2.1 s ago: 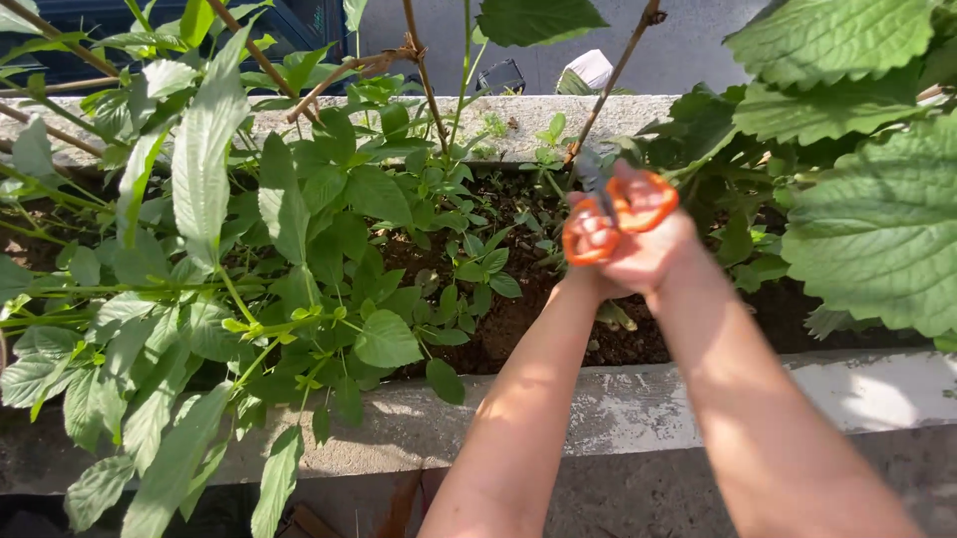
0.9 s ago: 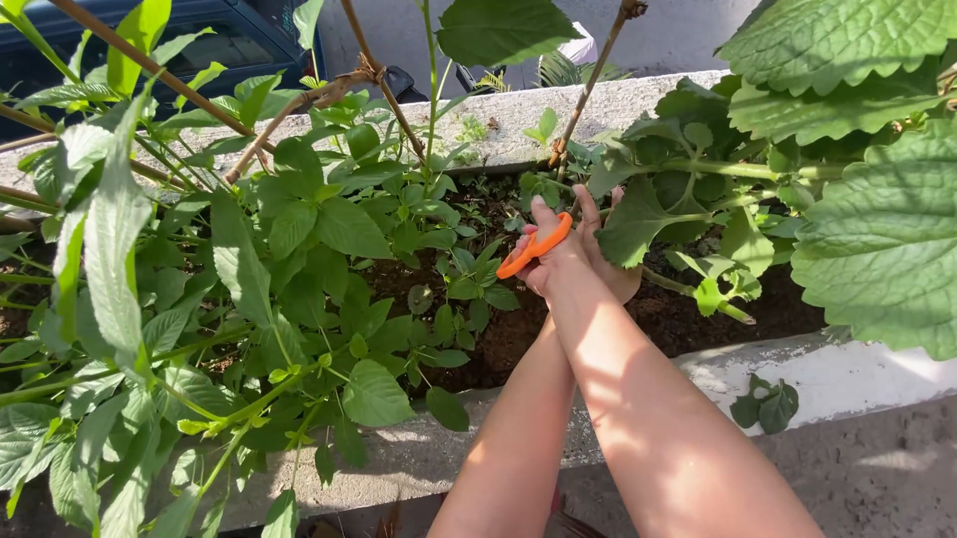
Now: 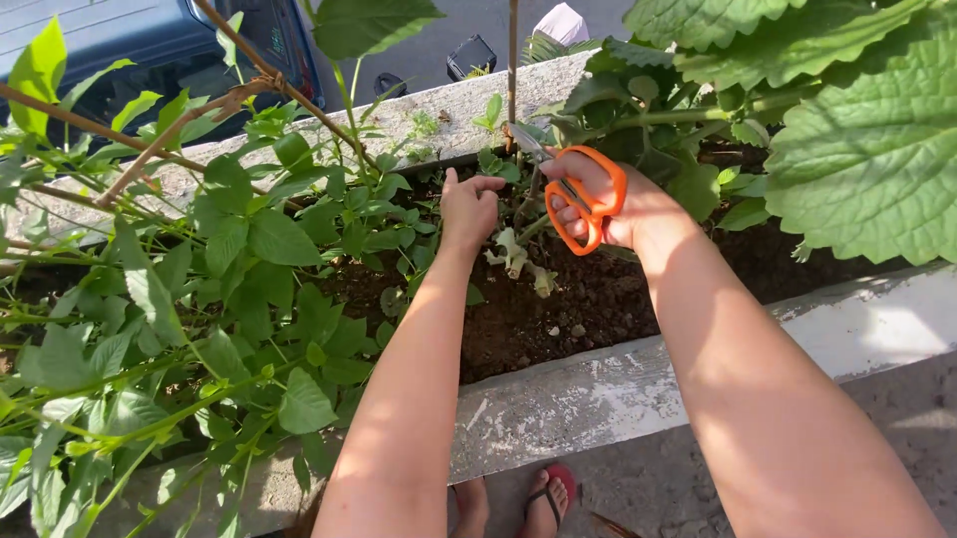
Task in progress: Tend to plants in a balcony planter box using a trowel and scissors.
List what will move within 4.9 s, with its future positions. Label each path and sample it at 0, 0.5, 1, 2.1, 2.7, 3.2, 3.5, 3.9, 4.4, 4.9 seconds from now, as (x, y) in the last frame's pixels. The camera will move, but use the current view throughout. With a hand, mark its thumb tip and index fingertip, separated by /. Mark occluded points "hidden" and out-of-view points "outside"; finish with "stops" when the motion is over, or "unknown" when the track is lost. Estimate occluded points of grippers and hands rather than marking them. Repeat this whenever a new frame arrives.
orange-handled scissors: (576, 188) (575, 176) (571, 177) (568, 176) (563, 179) (566, 187) (561, 182) (576, 193) (590, 301) (610, 469)
small weed sprig: (496, 164) (472, 159) (416, 104) (396, 128) stops
left hand: (484, 191)/(497, 179) (459, 160)/(451, 157) (401, 107)/(386, 91) (454, 186)/(449, 182) (430, 175)/(417, 175) (427, 112)/(426, 135) (416, 127)/(427, 147) (442, 278)/(432, 252) (384, 312)/(381, 296) (297, 439)/(285, 434)
right hand: (546, 168)/(551, 181) (545, 155)/(552, 171) (538, 157)/(553, 177) (535, 160)/(532, 150) (531, 164)/(525, 145) (533, 170)/(530, 146) (532, 165)/(546, 183) (548, 175)/(548, 187) (549, 286)/(576, 297) (557, 437)/(593, 467)

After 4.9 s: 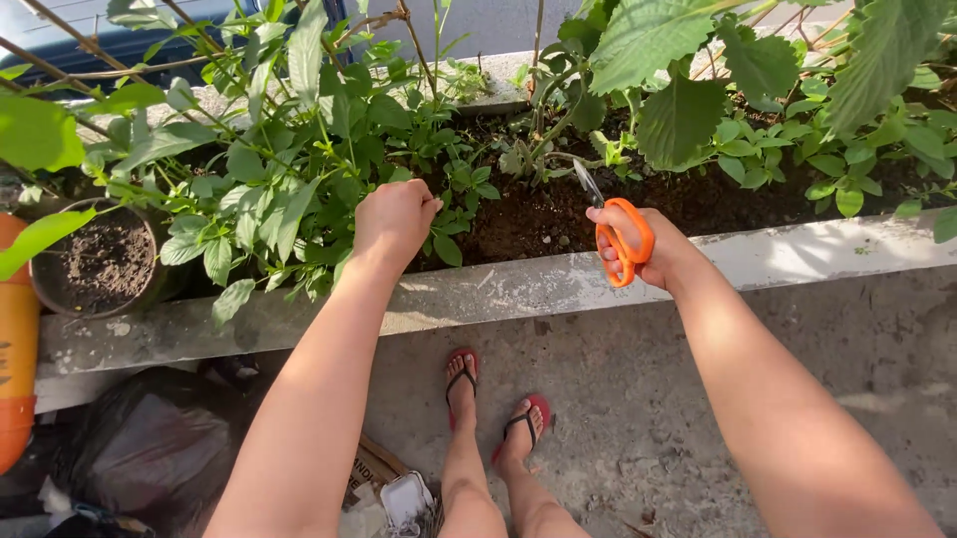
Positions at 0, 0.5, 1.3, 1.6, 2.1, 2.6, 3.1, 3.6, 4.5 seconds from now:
orange-handled scissors: (618, 232) (602, 207) (598, 169) (616, 204) (634, 265) (632, 226) (611, 217) stops
thin green stem cutting: (532, 152) (532, 152) hidden hidden hidden (543, 181) (538, 188) (533, 193) (547, 221)
left hand: (438, 203)/(427, 206) (435, 206)/(432, 180) (493, 188)/(498, 160) (530, 220)/(524, 211) (547, 206)/(544, 188) (507, 201)/(507, 206) (493, 205)/(497, 207) (488, 217)/(500, 214) (512, 250)/(514, 238)
right hand: (590, 211)/(608, 234) (587, 191)/(588, 197) (589, 150)/(592, 159) (601, 197)/(604, 193) (626, 236)/(609, 260) (622, 189)/(604, 232) (595, 180)/(586, 226) (575, 211)/(603, 216) (571, 198)/(587, 221)

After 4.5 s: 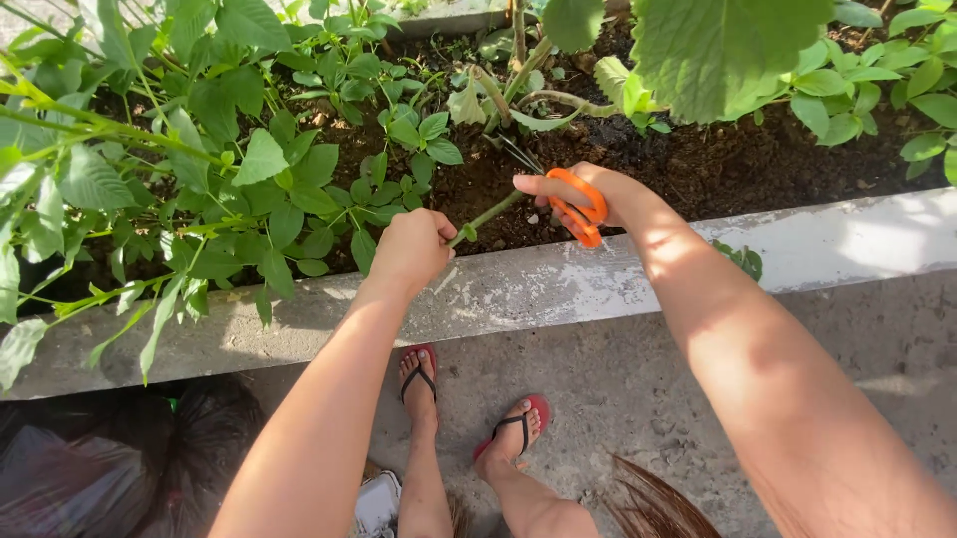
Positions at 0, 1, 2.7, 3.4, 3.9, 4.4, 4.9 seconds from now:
orange-handled scissors: (568, 197) (665, 248) (600, 216) (567, 169) (556, 177) (549, 177) (544, 190)
thin green stem cutting: (486, 217) (688, 226) stops
short leafy stem cutting: (490, 93) (490, 93) hidden (484, 152) (489, 152) (496, 150) (501, 146)
tall plant with broad serrated leaves: (673, 45) (673, 45) outside outside outside outside outside
left hand: (447, 252)/(451, 235) (483, 171)/(486, 168) (464, 148)/(466, 119) (472, 185)/(463, 177) (480, 190)/(470, 189) (485, 193)/(466, 191) (489, 198)/(473, 201)
right hand: (518, 183)/(543, 210) (608, 238)/(625, 253) (581, 167)/(568, 209) (554, 107)/(534, 170) (532, 119)/(529, 172) (535, 109)/(522, 169) (522, 136)/(524, 181)

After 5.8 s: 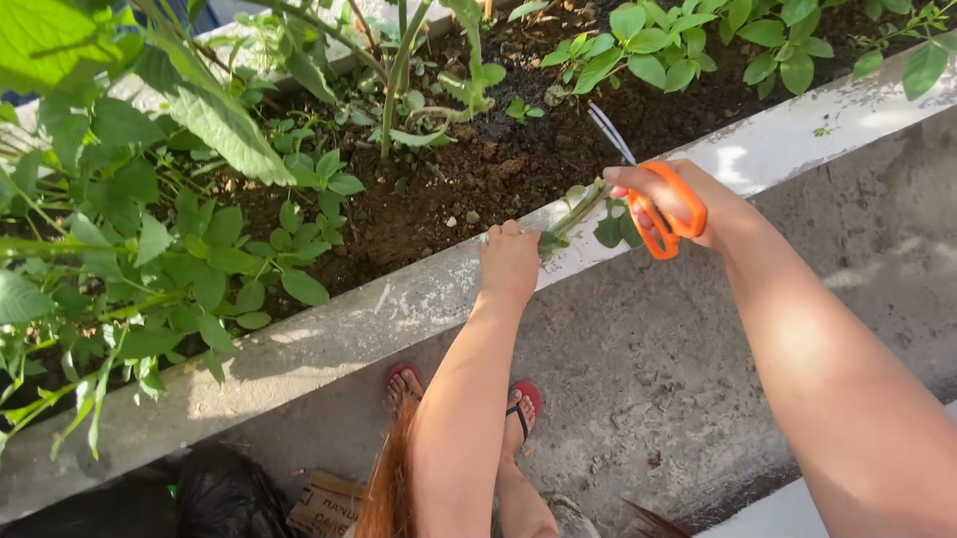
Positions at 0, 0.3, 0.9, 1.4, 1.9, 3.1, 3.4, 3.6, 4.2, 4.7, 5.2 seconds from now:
orange-handled scissors: (652, 197) (655, 214) (641, 238) (598, 287) (439, 247) (510, 71) (511, 11) (484, 23) (384, 46) (405, 19) outside
short leafy stem cutting: (556, 236) (475, 277) stops
tall plant with broad serrated leaves: (336, 60) (336, 60) (336, 60) (336, 60) (336, 60) outside outside outside outside outside outside
left hand: (528, 253)/(535, 234) (529, 258)/(541, 229) (422, 276)/(422, 254) (280, 313)/(270, 329) (121, 233)/(101, 194) outside outside outside outside outside outside
right hand: (610, 177)/(618, 201) (618, 187)/(622, 211) (600, 199)/(601, 229) (541, 244)/(550, 273) (365, 193)/(400, 230) (519, 25)/(505, 25) outside outside outside outside outside

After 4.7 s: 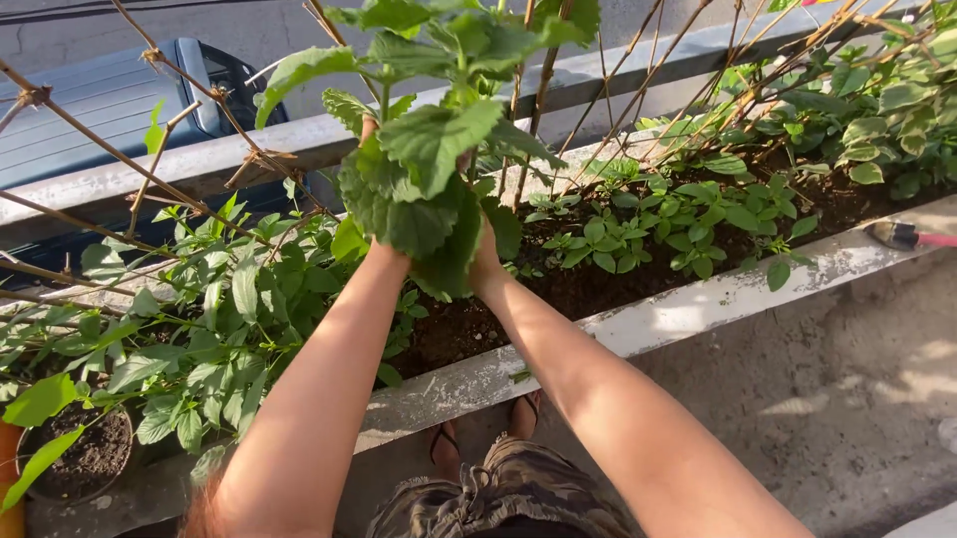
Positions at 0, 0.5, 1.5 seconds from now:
orange-handled scissors: (490, 220) (516, 217) (574, 202)
tall plant with broad serrated leaves: (441, 134) (462, 113) (465, 57)
left hand: (373, 133)/(422, 123) (430, 98)/(433, 94) (444, 34)/(419, 26)
right hand: (459, 203)/(439, 190) (490, 208)/(502, 179) (561, 182)/(562, 174)

